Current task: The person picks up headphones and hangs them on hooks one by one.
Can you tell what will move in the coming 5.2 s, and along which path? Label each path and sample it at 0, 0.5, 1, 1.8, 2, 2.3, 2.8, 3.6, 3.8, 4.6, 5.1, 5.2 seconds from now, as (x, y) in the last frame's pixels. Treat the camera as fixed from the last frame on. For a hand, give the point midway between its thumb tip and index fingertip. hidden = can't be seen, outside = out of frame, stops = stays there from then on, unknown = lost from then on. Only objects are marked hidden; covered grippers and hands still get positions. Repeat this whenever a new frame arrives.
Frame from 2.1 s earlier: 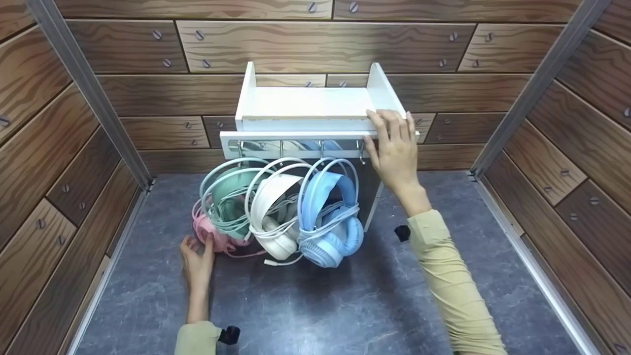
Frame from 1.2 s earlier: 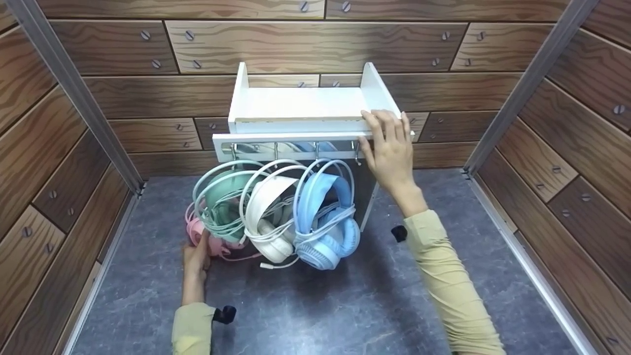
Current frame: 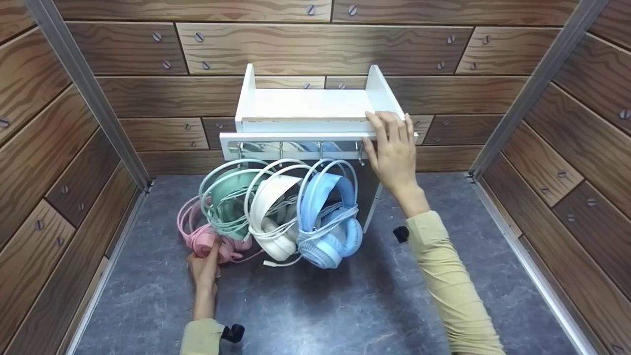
pink headphones: (201, 234) (199, 237) (192, 241) (176, 247) (172, 250) (168, 254) (166, 259) (175, 268) (182, 269) (229, 263) (251, 256) (257, 252)
left hand: (228, 246) (218, 250) (202, 260) (186, 274) (182, 278) (179, 285) (178, 293) (184, 308) (189, 309) (226, 302) (247, 292) (251, 290)

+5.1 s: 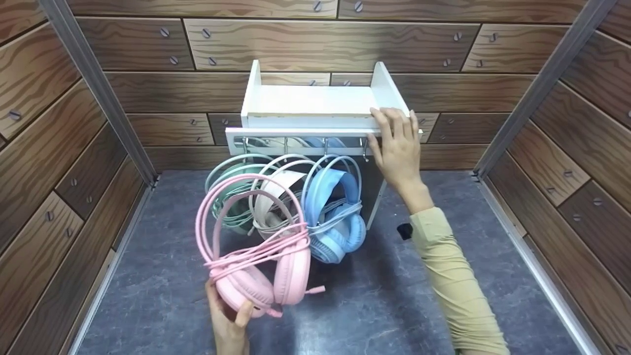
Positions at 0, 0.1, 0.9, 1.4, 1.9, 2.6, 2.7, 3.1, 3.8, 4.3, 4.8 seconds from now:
pink headphones: (255, 249) (261, 246) (303, 240) (336, 238) (362, 230) (389, 220) (391, 219) (396, 212) (400, 216) (398, 214) (397, 210)
left hand: (250, 285) (255, 283) (290, 275) (316, 268) (344, 259) (376, 247) (379, 246) (387, 238) (399, 246) (399, 245) (392, 237)

